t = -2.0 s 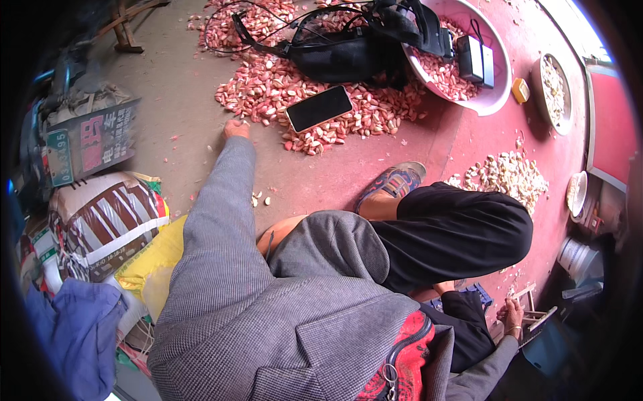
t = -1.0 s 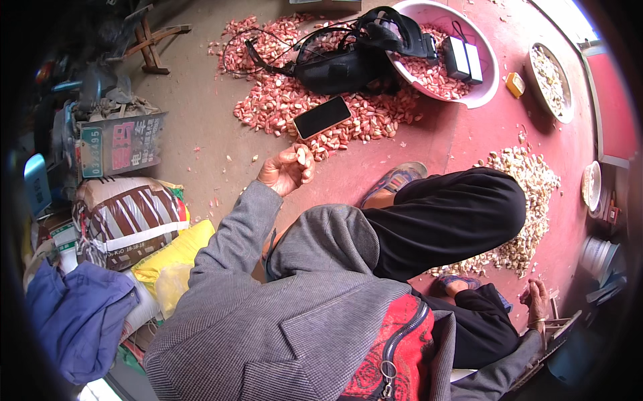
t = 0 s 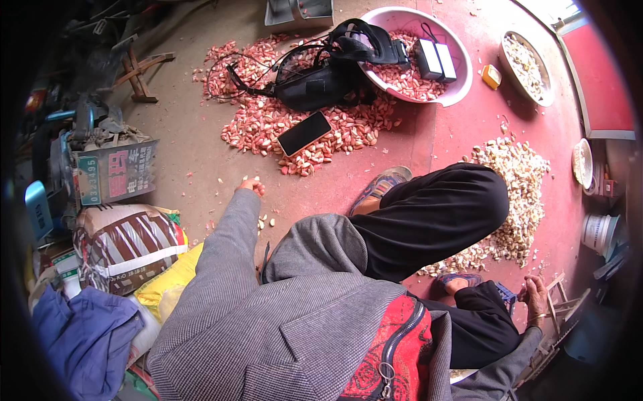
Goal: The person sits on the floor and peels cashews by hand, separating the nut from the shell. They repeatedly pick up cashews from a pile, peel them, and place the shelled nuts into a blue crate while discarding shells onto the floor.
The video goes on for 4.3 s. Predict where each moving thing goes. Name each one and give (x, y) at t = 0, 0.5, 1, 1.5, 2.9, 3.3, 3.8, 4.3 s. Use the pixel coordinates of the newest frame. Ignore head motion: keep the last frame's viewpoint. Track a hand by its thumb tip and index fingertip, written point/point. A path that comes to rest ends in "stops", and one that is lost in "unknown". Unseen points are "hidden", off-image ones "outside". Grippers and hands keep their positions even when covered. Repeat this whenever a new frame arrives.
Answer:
left hand: (257, 181)/(257, 179) (267, 181)/(267, 182) (327, 179)/(335, 180) (394, 156)/(398, 156) (345, 125)/(344, 122) (357, 144)/(355, 141) (320, 96)/(315, 90) (320, 78)/(314, 68)
right hand: (530, 279)/(527, 277) (533, 275)/(530, 274) (535, 272)/(531, 271) (529, 282)/(526, 281) (525, 274)/(521, 273) (523, 260)/(518, 261) (525, 273)/(521, 274) (527, 274)/(524, 276)

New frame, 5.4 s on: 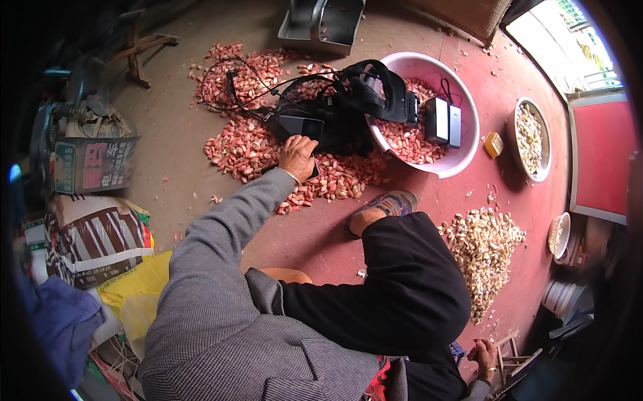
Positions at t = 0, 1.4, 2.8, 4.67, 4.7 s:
left hand: (309, 158)/(315, 144) (297, 99)/(301, 98) (548, 351)/(558, 348) (433, 233)/(430, 234) (433, 233)/(431, 234)
right hand: (480, 340)/(477, 340) (466, 358)/(463, 358) (465, 371)/(463, 367) (408, 343)/(401, 353) (407, 343)/(400, 354)

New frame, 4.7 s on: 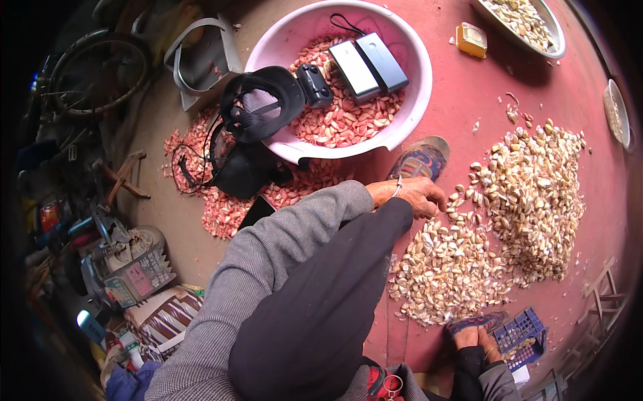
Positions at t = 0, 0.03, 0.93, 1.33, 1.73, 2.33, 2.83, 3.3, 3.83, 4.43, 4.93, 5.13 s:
left hand: (437, 215)/(440, 213) (437, 215)/(440, 213) (442, 199)/(446, 198) (446, 195)/(451, 194) (446, 196)/(453, 194) (443, 191)/(449, 189) (443, 189)/(447, 187) (444, 190)/(448, 187) (447, 191)/(452, 190) (447, 189)/(452, 187) (442, 184)/(443, 185) (441, 185)/(443, 184)
right hand: (480, 328)/(477, 340) (478, 330)/(475, 342) (479, 327)/(485, 334) (494, 239)/(496, 227) (470, 246)/(472, 228) (448, 267)/(452, 257) (471, 264)/(472, 259) (451, 244)/(452, 233) (453, 241)/(456, 225) (461, 268)/(462, 262) (471, 269)/(466, 267) (470, 268)/(465, 267)

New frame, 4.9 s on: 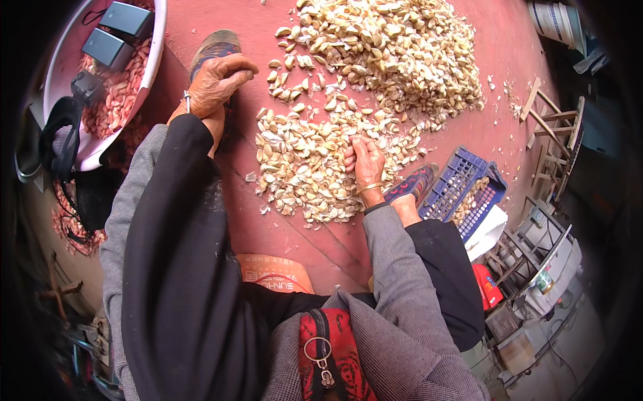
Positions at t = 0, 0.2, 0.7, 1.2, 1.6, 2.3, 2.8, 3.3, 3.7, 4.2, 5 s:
handful of pale garlic cloves: hidden hidden hidden hidden hidden hidden (356, 115) (292, 91) (256, 87) stops
left hand: (248, 74)/(253, 73) (248, 75)/(252, 73) (248, 74)/(252, 74) (248, 73)/(253, 72) (248, 72)/(252, 72) (249, 71)/(255, 69) (272, 69)/(282, 71) (274, 61)/(285, 75) (272, 61)/(283, 76) (271, 60)/(284, 70) (273, 55)/(285, 72)
right hand: (356, 139)/(350, 140) (354, 140)/(349, 140) (387, 132)/(387, 127) (375, 126)/(374, 115) (381, 118)/(384, 105) (357, 116)/(365, 108) (364, 116)/(358, 115) (301, 88)/(295, 86) (359, 77)/(365, 68) (356, 88)/(360, 83) (279, 81)/(279, 75)

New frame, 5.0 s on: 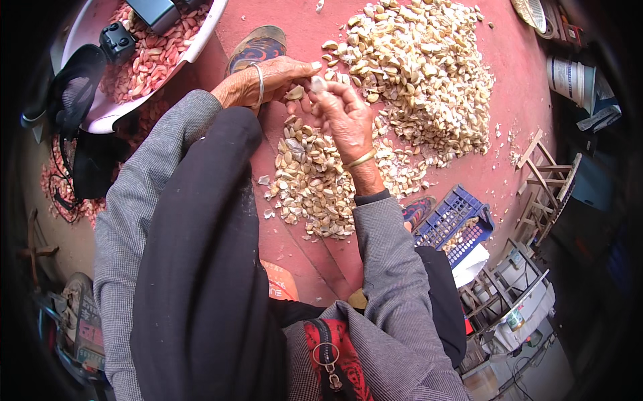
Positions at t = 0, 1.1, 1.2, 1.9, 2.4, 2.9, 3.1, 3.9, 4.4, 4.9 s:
handful of pale garlic cloves: (294, 92) (298, 88) (298, 87) (291, 92) (293, 89) (293, 89) (292, 84) (435, 294) (483, 395) (439, 327)
right hand: (322, 94)/(320, 87) (365, 117)/(372, 114) (359, 112)/(367, 110) (370, 114)/(371, 108) (379, 89)/(382, 76) (343, 142)/(337, 122) (355, 167)/(351, 151) (458, 328)/(460, 316) (477, 375)/(491, 361) (448, 317)/(453, 322)

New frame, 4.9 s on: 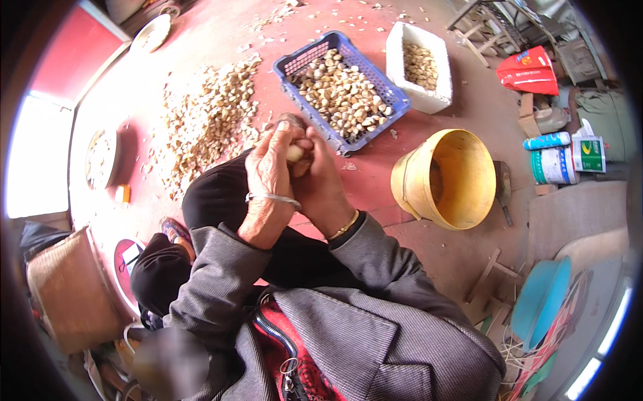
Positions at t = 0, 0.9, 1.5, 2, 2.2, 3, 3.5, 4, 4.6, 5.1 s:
handful of pale garlic cloves: (294, 152) (303, 158) (314, 157) (332, 157) (347, 129) (356, 113) hidden hidden hidden hidden
left hand: (281, 126)/(299, 131) (131, 176)/(157, 161) (127, 184)/(140, 180) (134, 199)/(148, 195) (136, 202)/(150, 200) (146, 205)/(160, 204) (105, 228)/(117, 219) (92, 255)/(97, 234) (91, 267)/(94, 248) (99, 269)/(96, 256)
right hand: (311, 129)/(292, 131) (329, 134)/(303, 130) (322, 142)/(309, 133) (328, 142)/(323, 136) (348, 113)/(342, 114) (366, 99)/(348, 102) (358, 83)/(365, 78) (289, 90)/(290, 91) (291, 110)/(292, 110) (259, 121)/(261, 123)

